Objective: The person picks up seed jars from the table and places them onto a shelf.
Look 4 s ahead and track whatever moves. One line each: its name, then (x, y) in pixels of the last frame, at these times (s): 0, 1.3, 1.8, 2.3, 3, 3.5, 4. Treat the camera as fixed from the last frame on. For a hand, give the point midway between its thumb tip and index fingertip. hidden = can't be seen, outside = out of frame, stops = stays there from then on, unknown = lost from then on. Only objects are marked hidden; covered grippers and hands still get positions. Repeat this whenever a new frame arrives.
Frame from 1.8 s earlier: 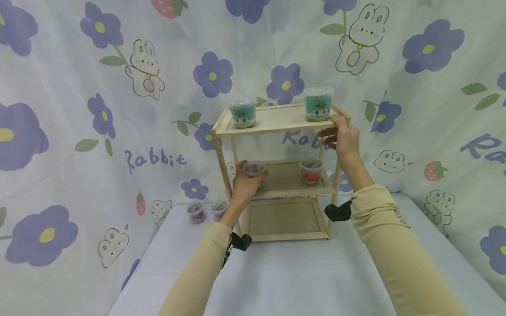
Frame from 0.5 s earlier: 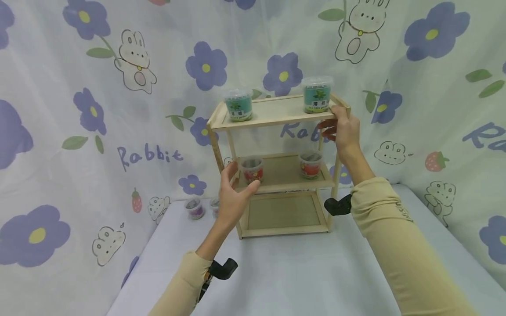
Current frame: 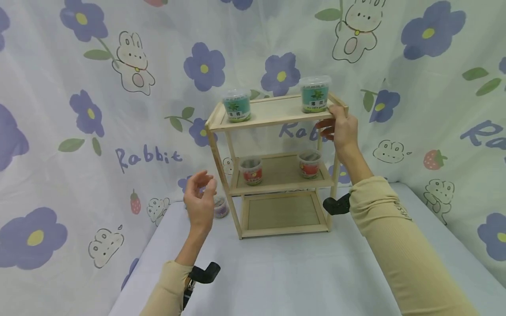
small seed jar with purple label: (220, 207) (220, 207) (220, 207) (216, 206) (215, 211) (220, 229) (244, 247)
left hand: (201, 177) (208, 217) (207, 211) (209, 207) (208, 213) (210, 228) (238, 246)

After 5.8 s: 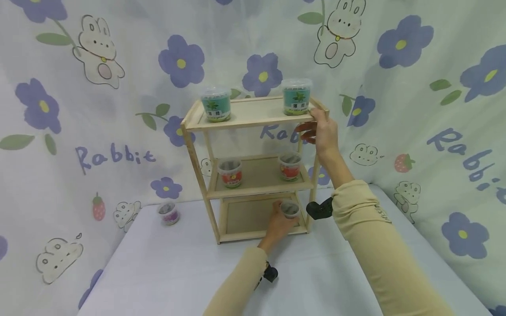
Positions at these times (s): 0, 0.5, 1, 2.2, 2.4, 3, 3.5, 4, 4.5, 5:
left hand: (282, 210) (280, 211) (278, 214) (230, 243) (218, 253) (159, 234) (156, 223) (155, 216) stops

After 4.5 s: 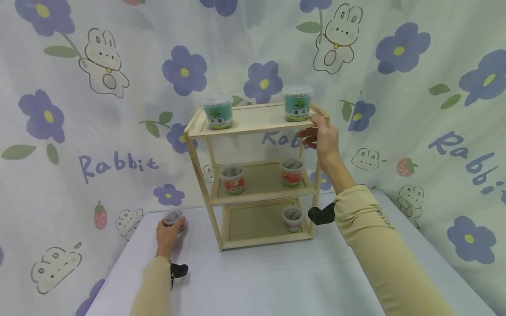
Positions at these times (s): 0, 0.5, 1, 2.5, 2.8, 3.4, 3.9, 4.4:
small seed jar with purple label: (175, 220) (174, 225) (179, 232) (234, 241) (241, 231) (242, 224) stops
left hand: (160, 220) (161, 224) (166, 230) (225, 240) (232, 229) stops

